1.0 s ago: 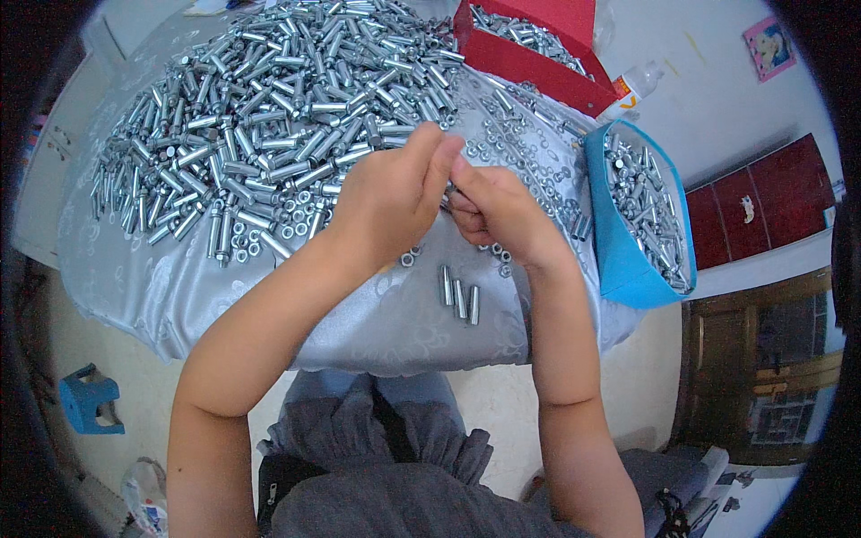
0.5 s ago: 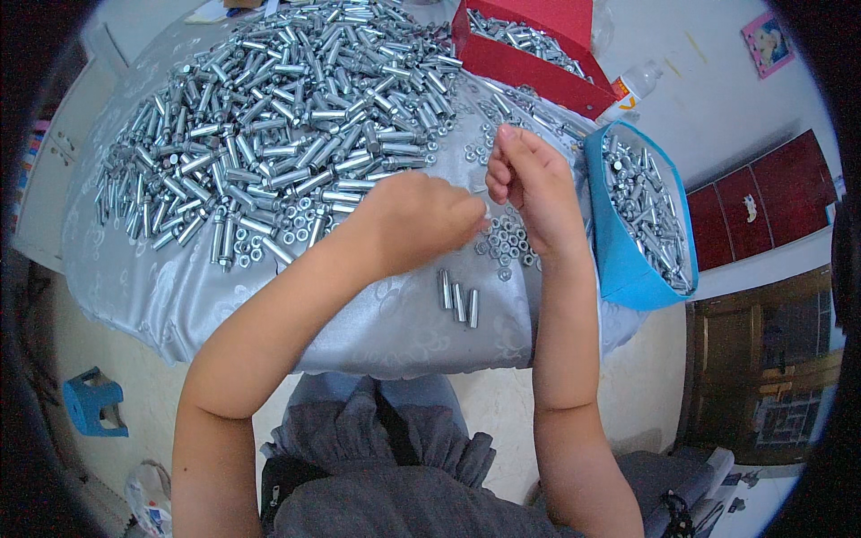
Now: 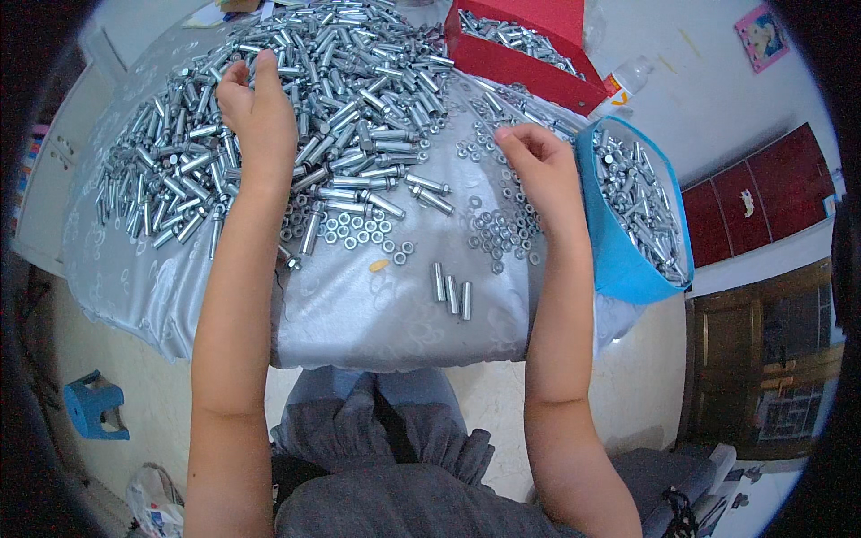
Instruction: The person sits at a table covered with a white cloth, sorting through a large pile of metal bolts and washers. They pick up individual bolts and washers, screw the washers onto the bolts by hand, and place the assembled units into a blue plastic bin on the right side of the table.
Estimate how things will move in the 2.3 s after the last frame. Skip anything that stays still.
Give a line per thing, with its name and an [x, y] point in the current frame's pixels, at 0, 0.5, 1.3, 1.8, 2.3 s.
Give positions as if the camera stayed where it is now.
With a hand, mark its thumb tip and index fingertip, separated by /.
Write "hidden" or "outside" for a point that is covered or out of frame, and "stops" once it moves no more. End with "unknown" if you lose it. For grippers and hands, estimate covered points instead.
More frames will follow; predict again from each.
metal bolt sleeve: [439, 281] [439, 281] [439, 281] [439, 286] [446, 254]
left hand: [264, 55]/[242, 63] [276, 68]/[243, 79] [291, 73]/[251, 78] [283, 74]/[257, 77] [298, 111]/[308, 93]
right hand: [499, 134]/[500, 144] [533, 152]/[545, 151] [521, 152]/[557, 145] [441, 274]/[473, 258] [442, 250]/[454, 242]

